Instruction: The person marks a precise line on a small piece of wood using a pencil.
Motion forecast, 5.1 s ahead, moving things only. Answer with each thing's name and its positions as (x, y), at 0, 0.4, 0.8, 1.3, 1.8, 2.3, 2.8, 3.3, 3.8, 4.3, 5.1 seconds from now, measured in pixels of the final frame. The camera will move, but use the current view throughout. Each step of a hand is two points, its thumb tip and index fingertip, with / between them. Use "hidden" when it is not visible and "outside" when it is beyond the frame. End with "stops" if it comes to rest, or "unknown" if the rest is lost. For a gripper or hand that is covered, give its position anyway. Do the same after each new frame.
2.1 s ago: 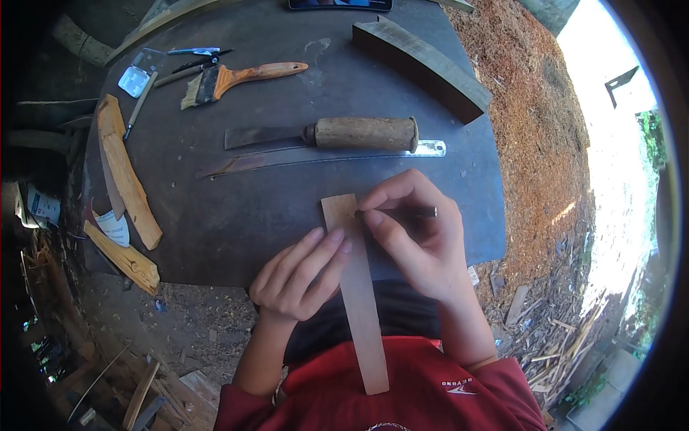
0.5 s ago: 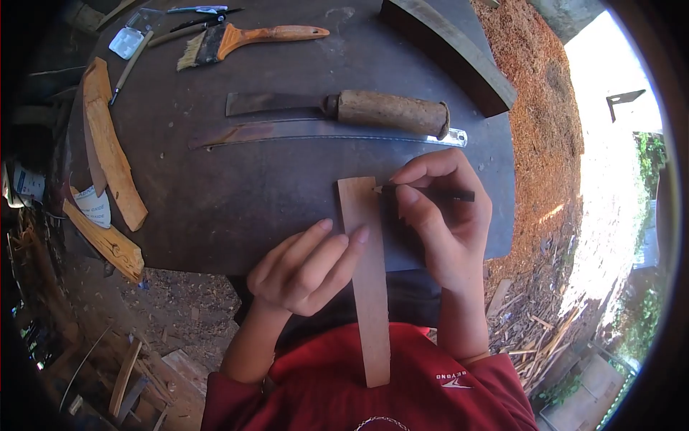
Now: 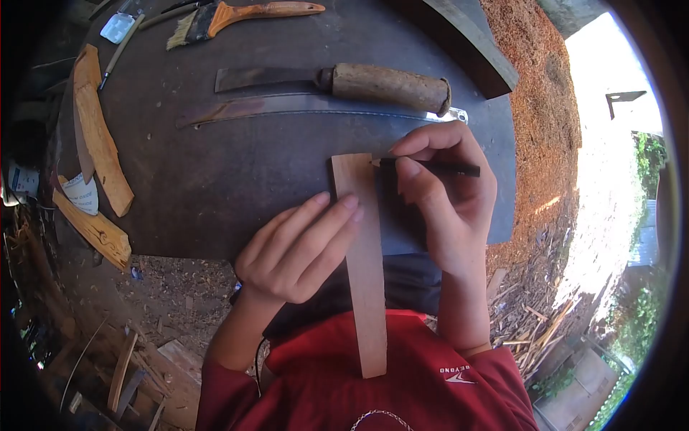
flat pale wooden strip: (365, 265) (360, 285) (275, 260) (270, 263) (281, 230) (284, 280) (314, 175) (303, 182) (303, 173) stops
short black pencil: (427, 167) (456, 170) (488, 165) (479, 169) (473, 170) (474, 169) (495, 250) (344, 218) (324, 213) stops
left hand: (345, 236)/(352, 214) (352, 268)/(370, 250) (230, 315)/(189, 296) (317, 334)/(260, 275) (358, 305)/(362, 273) (258, 345)/(249, 321) (288, 220)/(264, 182) (283, 219)/(266, 180) (279, 219)/(267, 176) stops
right hand: (403, 166)/(402, 148) (440, 164)/(435, 147) (478, 148)/(470, 134) (469, 159)/(462, 145) (467, 160)/(457, 146) (476, 164)/(441, 127) (478, 236)/(487, 220) (319, 217)/(328, 209) (310, 222)/(305, 214) stops

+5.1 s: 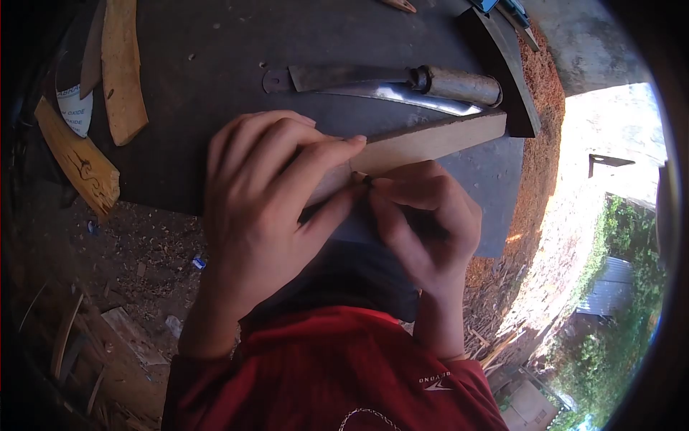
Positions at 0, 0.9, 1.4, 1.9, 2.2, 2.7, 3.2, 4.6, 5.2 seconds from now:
flat pale wooden strip: (390, 152) (395, 155) (397, 152) (396, 152) (397, 152) (405, 159) (405, 158) stops
short black pencil: (398, 198) (406, 203) (409, 203) (400, 202) (400, 202) (419, 219) (422, 220) (427, 218) (429, 214)
left hand: (330, 192)/(356, 143) (341, 192)/(359, 143) (338, 193)/(358, 141) (334, 191)/(359, 141) (334, 191)/(359, 140) (347, 192)/(371, 156) (348, 189)/(371, 155) (348, 186)/(373, 149) (348, 197)/(369, 154)
right hand: (372, 205)/(382, 191) (381, 206)/(390, 194) (382, 204)/(397, 195) (373, 204)/(386, 193) (374, 205)/(387, 196) (389, 213)/(403, 210) (391, 214)/(404, 212) (391, 206)/(406, 200) (395, 205)/(411, 198)

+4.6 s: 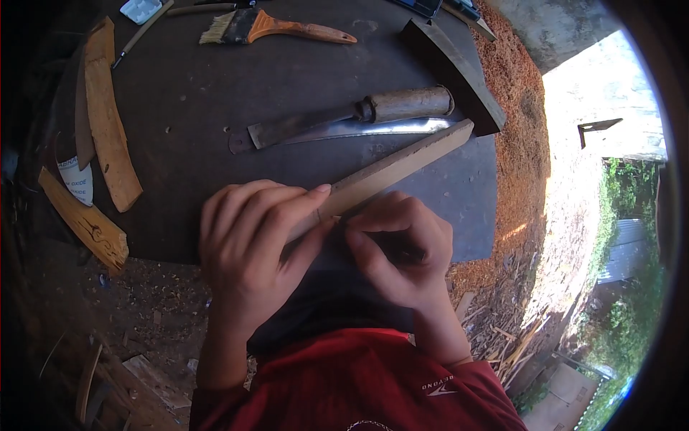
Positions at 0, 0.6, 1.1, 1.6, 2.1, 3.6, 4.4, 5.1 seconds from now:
short black pencil: (385, 239) (387, 235) (385, 229) (385, 230) (385, 229) (404, 233) (376, 249) (379, 242)
left hand: (314, 222)/(322, 190) (317, 231)/(322, 194) (321, 238)/(320, 200) (324, 241)/(321, 200) (326, 240)/(323, 201) (329, 235)/(321, 200) (316, 241)/(320, 201) (323, 238)/(320, 201)
right hand: (351, 234)/(362, 227) (355, 232)/(366, 224) (364, 227)/(374, 216) (361, 228)/(370, 217) (361, 228)/(370, 217) (379, 232)/(392, 224) (351, 249)/(362, 244) (358, 241)/(369, 236)

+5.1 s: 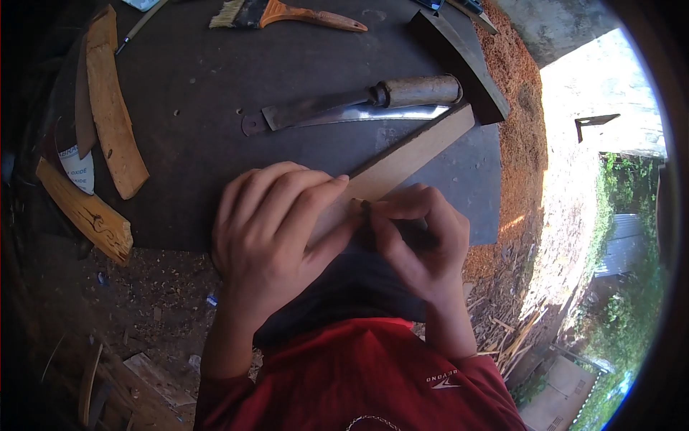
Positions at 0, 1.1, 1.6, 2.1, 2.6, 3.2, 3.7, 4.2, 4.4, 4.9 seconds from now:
short black pencil: (396, 223) (412, 206) (419, 198) (434, 184) (449, 170) (463, 156) (468, 149) (472, 147) (475, 146) (479, 146)
right hand: (374, 223)/(386, 217) (392, 208)/(402, 198) (406, 196)/(413, 190) (420, 182)/(427, 176) (439, 168)/(444, 165) (456, 154)/(457, 150) (461, 147)/(462, 144) (466, 144)/(465, 141) (469, 142)/(468, 139) (471, 139)/(471, 136)

